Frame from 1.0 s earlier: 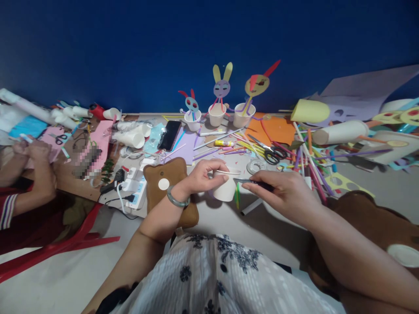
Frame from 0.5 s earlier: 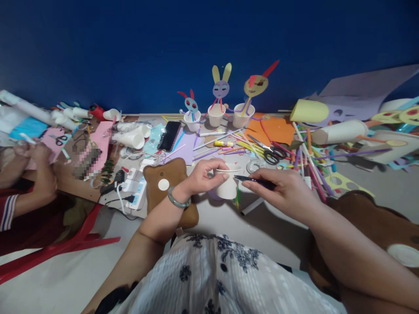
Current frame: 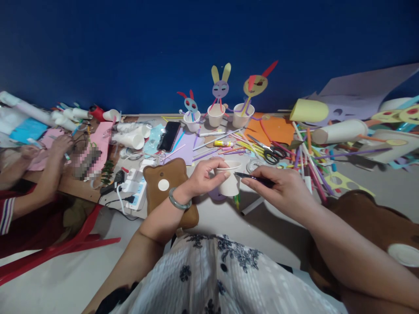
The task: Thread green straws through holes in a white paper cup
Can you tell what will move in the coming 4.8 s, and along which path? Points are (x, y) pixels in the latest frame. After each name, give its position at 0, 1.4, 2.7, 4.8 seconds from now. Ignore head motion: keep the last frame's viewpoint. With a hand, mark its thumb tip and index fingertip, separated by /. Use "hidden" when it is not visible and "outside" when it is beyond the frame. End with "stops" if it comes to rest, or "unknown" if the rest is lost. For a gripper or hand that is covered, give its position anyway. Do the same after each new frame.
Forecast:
white paper cup: (229, 183) (235, 175) (239, 177) (222, 192)
left hand: (231, 173)/(227, 175) (231, 168)/(229, 167) (234, 170)/(229, 171) (231, 180)/(227, 180)

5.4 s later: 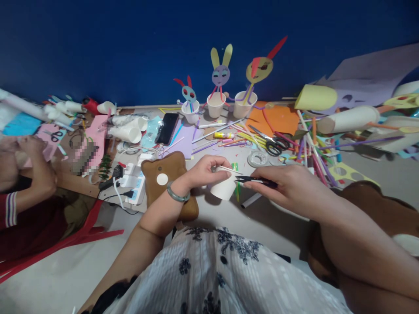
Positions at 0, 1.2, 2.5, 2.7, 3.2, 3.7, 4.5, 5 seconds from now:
white paper cup: (224, 186) (227, 187) (234, 176) (235, 175) (238, 172) (238, 169) (242, 177) (243, 185)
small black thread snips: (255, 181) (258, 181) (260, 173) (260, 172) (259, 170) (259, 168) (261, 169) (264, 174)
left hand: (236, 175)/(229, 174) (237, 176)/(230, 176) (236, 165)/(232, 165) (236, 164)/(231, 164) (237, 161)/(231, 163) (234, 158)/(228, 161) (238, 165)/(236, 164) (241, 170)/(236, 173)
right hand: (246, 182)/(259, 188) (246, 182)/(262, 189) (249, 173)/(260, 180) (249, 171)/(260, 179) (249, 169)/(257, 175) (248, 170)/(251, 171) (251, 170)/(258, 174) (255, 177)/(266, 179)

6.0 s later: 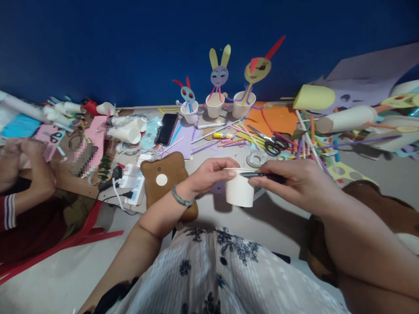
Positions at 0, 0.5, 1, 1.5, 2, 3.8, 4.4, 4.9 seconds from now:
white paper cup: (240, 188) (240, 184) (243, 161) (245, 159) (248, 162) (249, 159) (251, 161) (246, 160)
small black thread snips: (263, 176) (266, 171) (265, 160) (274, 153) (276, 152) (279, 145) (281, 145) (283, 156)
left hand: (239, 173)/(234, 177) (238, 169)/(234, 172) (227, 156)/(224, 156) (231, 158)/(226, 164) (234, 166)/(233, 167) (237, 174)/(239, 169) (241, 178)/(236, 173) (246, 172)/(242, 167)
right hand: (251, 181)/(265, 184) (253, 173)/(261, 176) (239, 177)/(257, 158) (254, 160)/(270, 146) (259, 157)/(272, 143) (256, 153)/(260, 143) (259, 154)/(260, 140) (252, 161)/(263, 143)

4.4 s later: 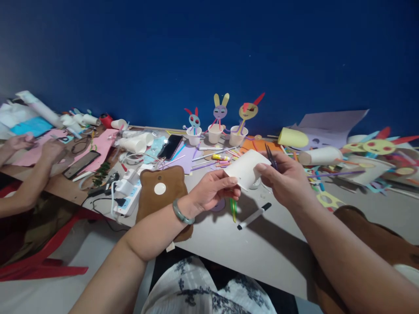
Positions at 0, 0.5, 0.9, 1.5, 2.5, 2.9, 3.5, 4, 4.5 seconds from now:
white paper cup: (247, 169) (243, 169) (243, 170) (248, 168) (249, 168) (243, 170) (239, 159) (234, 158) (233, 157)
small black thread snips: (271, 158) (273, 167) (273, 170) (275, 160) (277, 161) (266, 159) (276, 181) (248, 176) (250, 177)
left hand: (240, 178)/(234, 181) (243, 177)/(239, 177) (240, 179)/(238, 177) (239, 177)/(236, 176) (241, 179)/(236, 178) (239, 183)/(239, 187) (234, 171)/(229, 174) stops
right hand: (254, 163)/(254, 156) (248, 169)/(256, 157) (249, 171)/(257, 157) (255, 162)/(258, 157) (256, 164)/(259, 158) (252, 163)/(253, 162) (251, 180)/(261, 168) (240, 178)/(243, 173) (241, 178)/(242, 174)

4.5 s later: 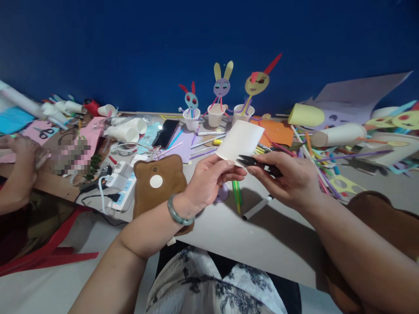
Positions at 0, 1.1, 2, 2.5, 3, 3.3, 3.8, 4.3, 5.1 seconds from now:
white paper cup: (240, 142) (243, 144) (254, 156) (265, 153) (234, 160) (228, 156) (237, 160) (237, 160) (241, 182)
small black thread snips: (259, 165) (265, 149) (282, 141) (297, 134) (292, 144) (261, 161) (274, 156) (278, 154) (273, 168)
left hand: (239, 159)/(235, 161) (239, 159)/(235, 161) (250, 162)/(242, 171) (243, 153)/(234, 172) (249, 166)/(237, 146) (244, 160)/(228, 142) (244, 168)/(227, 147) (245, 168)/(223, 148) unknown
right hand: (249, 167)/(250, 162) (259, 155)/(268, 153) (264, 148)/(265, 143) (272, 144)/(273, 136) (264, 150)/(265, 157) (246, 165)/(248, 171) (255, 164)/(269, 172) (261, 159)/(271, 172) (251, 169)/(255, 175)

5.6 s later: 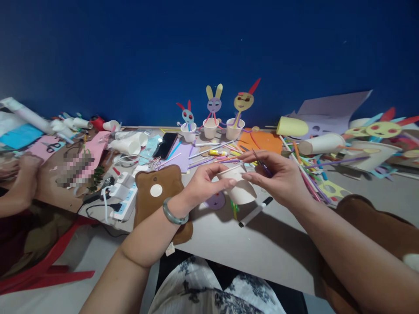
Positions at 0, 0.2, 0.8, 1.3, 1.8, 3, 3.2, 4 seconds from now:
white paper cup: (239, 185) (234, 181) (231, 187) (226, 193) (227, 199) (230, 197) (230, 195) (234, 191)
small black thread snips: (263, 167) (254, 170) (247, 177) (250, 182) (253, 191) (253, 186) stops
left hand: (242, 182)/(232, 180) (237, 177)/(227, 173) (235, 182)/(225, 178) (235, 189)/(225, 183) (234, 198)/(228, 191) (236, 195)/(226, 187) (239, 195)/(227, 186) (237, 188)/(227, 181)
right hand: (238, 172)/(243, 164) (235, 177)/(239, 160) (238, 182)/(242, 180) (243, 187)/(255, 188) (245, 192)/(263, 195) (245, 189)/(262, 193) (244, 188)/(260, 193) (243, 183)/(254, 192)

